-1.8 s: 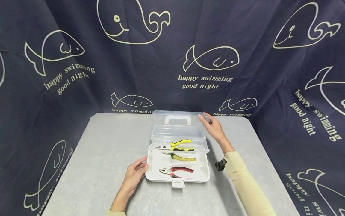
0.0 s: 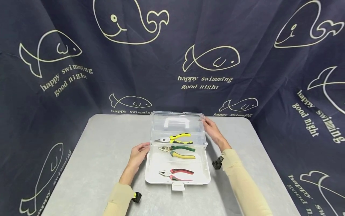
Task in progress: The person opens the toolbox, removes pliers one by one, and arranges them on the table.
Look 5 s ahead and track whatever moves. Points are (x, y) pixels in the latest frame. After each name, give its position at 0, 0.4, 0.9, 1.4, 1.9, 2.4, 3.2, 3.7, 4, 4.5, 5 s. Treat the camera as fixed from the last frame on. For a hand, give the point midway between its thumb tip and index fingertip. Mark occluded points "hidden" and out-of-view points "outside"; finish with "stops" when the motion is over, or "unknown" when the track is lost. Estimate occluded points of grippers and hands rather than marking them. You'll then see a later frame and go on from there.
right hand: (205, 118) (204, 121) (203, 125) (203, 128) (205, 130) (207, 127) (208, 120) (197, 120) (192, 122) (183, 126) (178, 129)

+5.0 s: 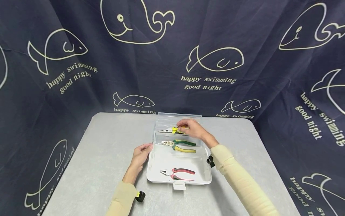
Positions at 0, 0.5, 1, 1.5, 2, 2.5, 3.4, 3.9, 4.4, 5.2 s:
yellow and black needle-nose pliers: (176, 130) (176, 130) (176, 130) (176, 129) (180, 124) (185, 117) (202, 117) (208, 119) (214, 124) (221, 135)
right hand: (181, 128) (179, 130) (177, 130) (177, 130) (182, 125) (187, 117) (205, 116) (212, 118) (218, 122) (225, 134)

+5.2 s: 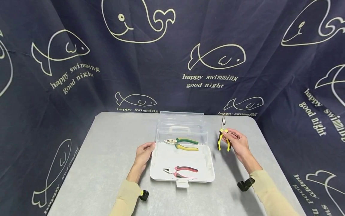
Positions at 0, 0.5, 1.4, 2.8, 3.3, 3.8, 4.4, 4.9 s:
yellow and black needle-nose pliers: (224, 133) (227, 141) (226, 148) (222, 150) (221, 150) (220, 154) stops
right hand: (227, 132) (231, 139) (232, 146) (230, 150) (232, 149) (231, 145) (224, 138) (216, 137)

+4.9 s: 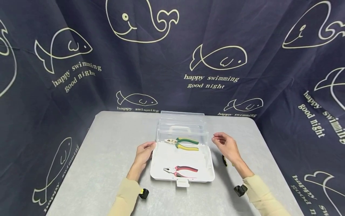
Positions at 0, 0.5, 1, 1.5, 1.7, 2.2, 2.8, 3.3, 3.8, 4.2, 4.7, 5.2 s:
green and yellow combination pliers: (181, 143) (181, 143) (181, 143) (181, 143) (181, 143) (180, 143) (180, 143) (179, 145) (178, 145) (178, 145) (182, 143) (189, 139)
right hand: (217, 137) (208, 138) (198, 138) (190, 141) (188, 142) (184, 143) (183, 144) (181, 146) (180, 149) (180, 149) (182, 146) (188, 140)

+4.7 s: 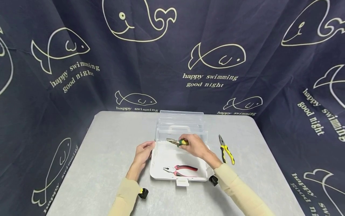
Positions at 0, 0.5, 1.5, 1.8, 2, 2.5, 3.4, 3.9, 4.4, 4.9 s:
green and yellow combination pliers: (182, 143) (188, 138) (203, 134) (207, 136) (209, 138) (216, 140) (229, 144) (235, 147) (240, 148) (241, 149)
right hand: (182, 145) (187, 139) (204, 132) (208, 133) (211, 134) (218, 135) (231, 141) (238, 142) (242, 143) (243, 145)

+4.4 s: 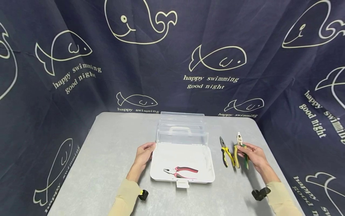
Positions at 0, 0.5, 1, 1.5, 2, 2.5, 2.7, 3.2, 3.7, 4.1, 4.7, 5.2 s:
right hand: (243, 145) (244, 147) (244, 146) (241, 146) (239, 146) (241, 147) (242, 147) (244, 147) (242, 145) (238, 142) (230, 141) (222, 141)

